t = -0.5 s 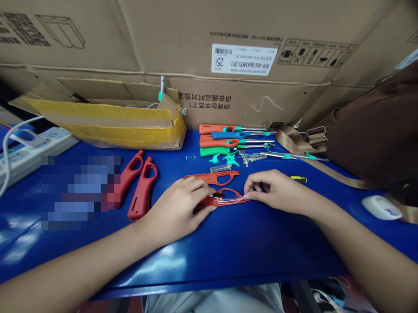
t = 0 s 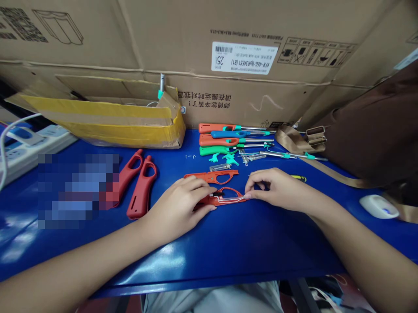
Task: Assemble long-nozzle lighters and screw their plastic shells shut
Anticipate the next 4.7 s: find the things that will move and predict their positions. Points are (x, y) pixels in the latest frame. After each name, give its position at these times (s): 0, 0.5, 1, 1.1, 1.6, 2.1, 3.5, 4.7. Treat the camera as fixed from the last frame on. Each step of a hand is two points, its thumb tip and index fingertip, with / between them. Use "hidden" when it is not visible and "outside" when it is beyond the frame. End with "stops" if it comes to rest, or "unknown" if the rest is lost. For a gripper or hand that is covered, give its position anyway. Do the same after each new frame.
orange lighter shell half with wiring: (219, 198) (220, 200) (220, 200) (219, 201) (219, 201) (218, 201) (215, 200) (215, 205)
left hand: (214, 206)/(218, 193) (216, 207)/(220, 195) (216, 207)/(220, 195) (216, 208)/(220, 195) (215, 208)/(220, 195) (215, 208)/(220, 195) (211, 205)/(216, 196) (217, 208)/(221, 203)
right hand: (244, 195)/(247, 198) (244, 198)/(248, 201) (247, 202)/(249, 203) (248, 205)/(250, 204) (250, 199)/(253, 204) (249, 201)/(254, 206) (239, 205)/(232, 203) (236, 203)/(237, 206)

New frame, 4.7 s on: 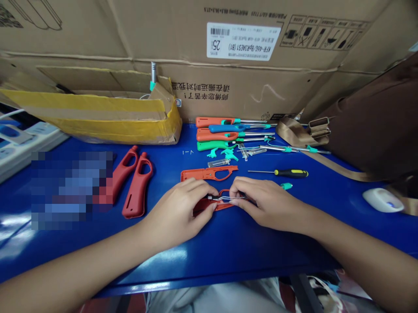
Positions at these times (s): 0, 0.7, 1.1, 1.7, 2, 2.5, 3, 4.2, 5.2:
metal nozzle tube with green tip and wires: (248, 195) (245, 197) (250, 194) (253, 194) (257, 196) (264, 197) (267, 199) stops
green plastic trigger: (229, 155) (229, 155) (229, 155) (229, 155) (229, 155) (229, 155) (229, 155) (228, 157) (239, 170)
left hand: (215, 206)/(219, 201) (210, 209)/(215, 207) (216, 209)/(212, 211) (211, 200)/(212, 201) (218, 215)/(216, 203) (213, 206)/(217, 198) (213, 205)/(220, 193) (213, 202)/(216, 194) (212, 203)/(214, 194)
right hand: (235, 200)/(236, 203) (234, 204)/(234, 207) (238, 197)/(229, 199) (244, 199)/(245, 203) (245, 197)/(247, 204) (247, 170)/(243, 169) (254, 165)/(239, 158) (241, 172)/(229, 165) (242, 168)/(244, 168)

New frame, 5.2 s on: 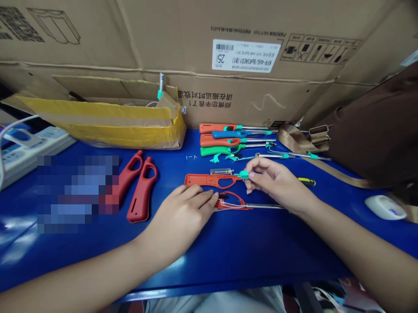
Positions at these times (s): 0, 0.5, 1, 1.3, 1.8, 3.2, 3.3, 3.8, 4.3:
metal nozzle tube with green tip and wires: (269, 206) (269, 206) (254, 212) (252, 213) hidden (269, 198) stops
green plastic trigger: (243, 176) (237, 183) (233, 201) (232, 204) (229, 204) (229, 202) (229, 202) (229, 205) (230, 206)
left hand: (216, 208)/(218, 199) (217, 205)/(221, 199) (217, 202)/(220, 201) (216, 203)/(220, 202) (216, 206)/(219, 206) (222, 213)/(224, 199) (222, 213)/(224, 198) (221, 214)/(228, 199) (222, 215)/(230, 206)
right hand: (246, 174)/(247, 173) (240, 186)/(241, 181) (240, 203)/(244, 205) (240, 205)/(241, 212) (239, 207)/(239, 215) (245, 206)/(242, 212) (244, 206)/(242, 211) (246, 208)/(235, 211) (237, 212)/(235, 211)

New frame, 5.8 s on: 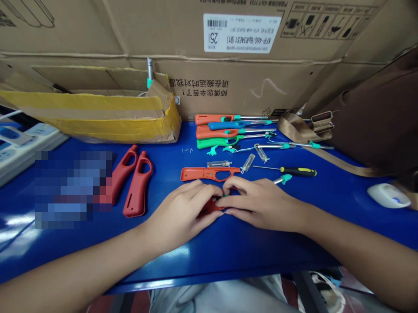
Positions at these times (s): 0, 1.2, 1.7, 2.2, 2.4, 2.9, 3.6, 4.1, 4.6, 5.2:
orange lighter shell half with wiring: (212, 205) (213, 206) (215, 200) (221, 198) (220, 199) (219, 198) (217, 198) (216, 202) (216, 203) (220, 200)
metal nozzle tube with green tip and wires: (272, 184) (271, 186) (256, 190) (258, 195) stops
left hand: (220, 212)/(221, 202) (219, 211)/(225, 197) (214, 211)/(235, 205) (219, 211)/(228, 206) (218, 211)/(229, 207) (216, 211)/(228, 206) (216, 210)/(230, 205) (215, 213)/(230, 208) (214, 212)/(228, 209) (217, 210)/(226, 208)
right hand: (231, 209)/(220, 206) (230, 204)/(229, 205) (235, 190)/(238, 188) (243, 201)/(242, 207) (241, 200)/(241, 203) (241, 200)/(243, 203) (240, 202)/(245, 205) (240, 200)/(246, 204) (239, 200)/(246, 203) (246, 202)/(248, 204)

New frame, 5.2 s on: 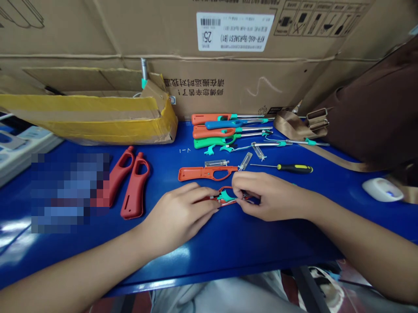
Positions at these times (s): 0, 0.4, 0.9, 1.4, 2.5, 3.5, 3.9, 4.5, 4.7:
orange lighter shell half with wiring: (217, 199) (220, 198) (215, 200) (207, 202) (209, 205) (211, 206) stops
metal nozzle tube with green tip and wires: (253, 195) (259, 193) (262, 195) stops
clear plastic gas tank: (245, 162) (243, 165) (250, 168) (226, 190) (209, 196) (214, 198) stops
left hand: (215, 209)/(224, 207) (215, 208)/(224, 204) (209, 208)/(217, 199) (220, 208)/(224, 180) (205, 186)/(191, 213) (212, 191)/(194, 213) (212, 192)/(193, 214) (213, 194)/(196, 216) (214, 196)/(199, 218)
right hand: (244, 200)/(246, 203) (244, 169)/(238, 170) (248, 168)/(245, 172) (230, 198)/(226, 178) (227, 197)/(229, 200) (225, 200)/(228, 206) stops

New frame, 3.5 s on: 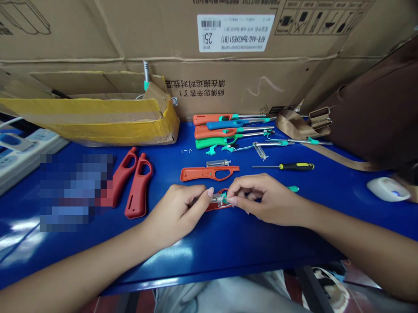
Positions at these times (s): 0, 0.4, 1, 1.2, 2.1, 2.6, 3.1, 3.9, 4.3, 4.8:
metal nozzle tube with green tip and wires: (265, 193) (265, 193) (265, 193) (265, 194) (265, 193) (265, 193) (265, 195) (264, 194) (265, 194) (255, 198)
left hand: (214, 191)/(196, 213) (214, 192)/(195, 213) (215, 194)/(198, 215) (216, 196)/(201, 217) (213, 195)/(200, 214) (215, 198)/(203, 215) (215, 199)/(205, 214) (213, 196)/(200, 213) (215, 197)/(205, 214) (207, 197)/(193, 212)
right hand: (227, 200)/(229, 205) (226, 199)/(229, 205) (226, 200)/(228, 206) (226, 201)/(228, 207) (226, 199)/(228, 200) (226, 197)/(229, 200) (226, 202)/(231, 202) (228, 197)/(230, 200) (226, 200)/(230, 204) (231, 206)/(222, 194)

